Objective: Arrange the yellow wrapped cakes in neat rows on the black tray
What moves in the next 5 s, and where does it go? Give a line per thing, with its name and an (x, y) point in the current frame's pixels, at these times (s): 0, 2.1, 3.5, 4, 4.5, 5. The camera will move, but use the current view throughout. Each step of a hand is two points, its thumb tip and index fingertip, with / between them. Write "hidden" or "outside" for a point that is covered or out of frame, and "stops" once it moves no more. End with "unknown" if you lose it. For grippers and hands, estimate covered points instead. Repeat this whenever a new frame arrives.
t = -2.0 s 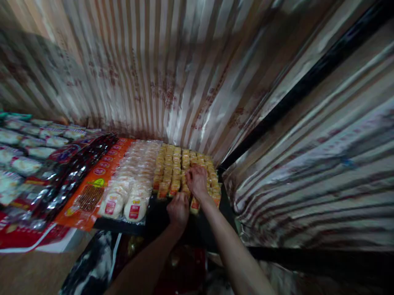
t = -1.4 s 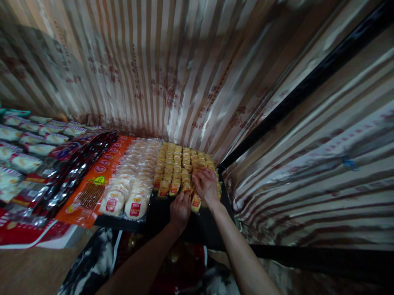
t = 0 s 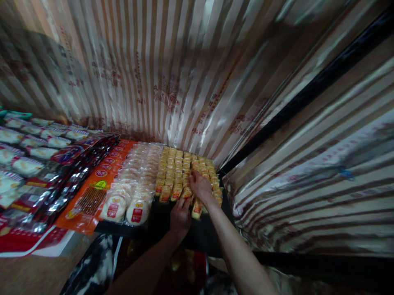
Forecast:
right hand: (191, 175)/(191, 172) (181, 160)/(179, 161) (181, 157)/(179, 158) unknown

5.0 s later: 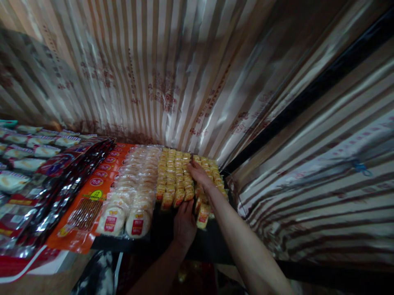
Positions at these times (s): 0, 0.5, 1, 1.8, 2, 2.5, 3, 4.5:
yellow wrapped cake: (203, 216) (203, 216) (202, 216) (199, 208) (199, 206) (199, 203) stops
left hand: (189, 215)/(193, 200) (190, 214)/(195, 203) (190, 215)/(192, 202) (192, 213)/(193, 203) (192, 213)/(194, 206) (198, 218)/(202, 217) (197, 215)/(200, 216) (195, 215)/(199, 209)
right hand: (186, 165)/(186, 162) (188, 188)/(186, 174) (207, 208)/(208, 200) (201, 216)/(207, 205) (200, 216)/(206, 206) (204, 220)/(203, 213) (212, 186)/(209, 179) (194, 165)/(194, 172)

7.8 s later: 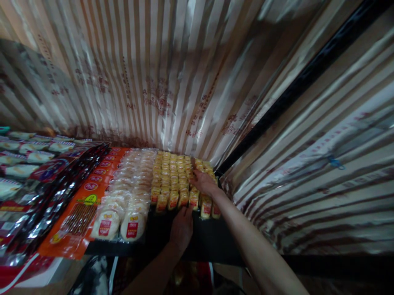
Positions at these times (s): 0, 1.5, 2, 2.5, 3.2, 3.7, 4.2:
left hand: (189, 216)/(193, 206) (189, 217)/(193, 206) (190, 217)/(194, 206) (190, 219)/(194, 205) stops
right hand: (190, 180)/(191, 174) (194, 181)/(192, 176) (188, 182)/(190, 175) (190, 185)/(190, 179) (188, 181)/(193, 175) (189, 177)/(193, 173) (189, 172)/(187, 171)

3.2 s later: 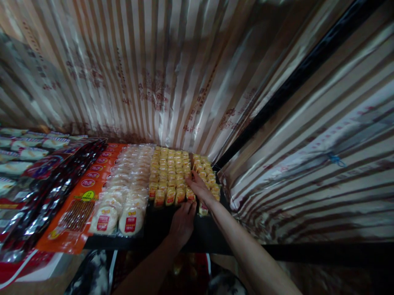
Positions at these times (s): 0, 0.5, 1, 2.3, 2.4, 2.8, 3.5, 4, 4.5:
right hand: (186, 176)/(191, 170) (187, 172)/(191, 168) (187, 167)/(185, 166) (189, 191)/(189, 177) (189, 192)/(188, 178) (190, 179)/(191, 169) (180, 172)/(183, 163) (205, 185)/(202, 177) (199, 215)/(207, 206)

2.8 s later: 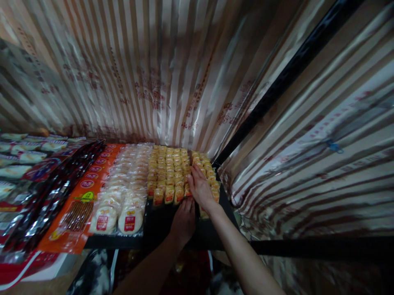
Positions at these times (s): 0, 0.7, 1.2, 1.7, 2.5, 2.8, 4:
yellow wrapped cake: (203, 212) (203, 212) (203, 212) (202, 207) (205, 200) stops
left hand: (190, 214)/(196, 202) (190, 214)/(196, 201) (190, 214)/(195, 201) (191, 212)/(194, 201) (192, 212)/(196, 203) (193, 212)/(196, 204) (206, 220)/(210, 207)
right hand: (189, 176)/(189, 167) (178, 169)/(182, 161) (204, 182)/(200, 173) (200, 213)/(207, 203) (200, 202)/(206, 201) (203, 203)/(204, 203) (208, 201)/(209, 192)

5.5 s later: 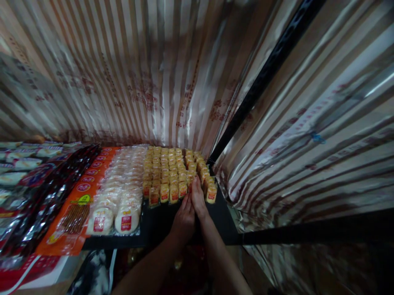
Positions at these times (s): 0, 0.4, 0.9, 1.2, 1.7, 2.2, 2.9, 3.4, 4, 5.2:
right hand: (195, 179)/(196, 174) (198, 176)/(196, 171) (202, 172)/(191, 168) unknown

